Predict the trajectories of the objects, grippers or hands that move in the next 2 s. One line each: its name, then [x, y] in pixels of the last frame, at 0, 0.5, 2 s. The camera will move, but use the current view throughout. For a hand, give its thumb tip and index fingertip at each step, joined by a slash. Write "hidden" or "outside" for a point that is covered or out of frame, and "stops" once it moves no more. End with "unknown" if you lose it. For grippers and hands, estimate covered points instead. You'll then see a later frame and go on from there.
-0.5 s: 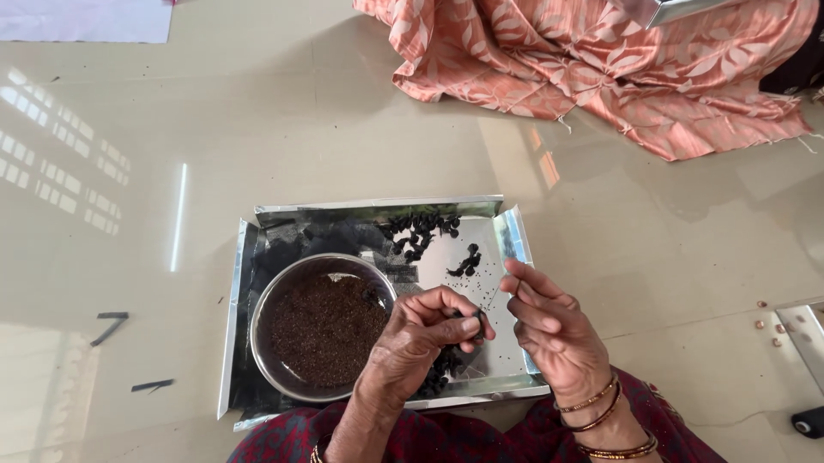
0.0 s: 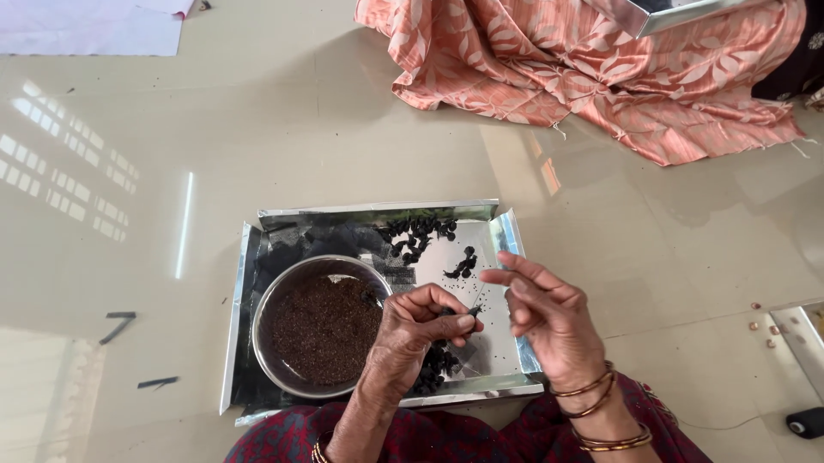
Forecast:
small black wrapped bundle: [466, 318] [466, 320] [481, 335]
thin black thread: [496, 298] [481, 324] [552, 299]
left hand: [466, 317]/[463, 314] [461, 320]/[457, 313] [474, 328]/[476, 327]
right hand: [522, 283]/[507, 256] [497, 330]/[467, 302] [629, 279]/[646, 276]

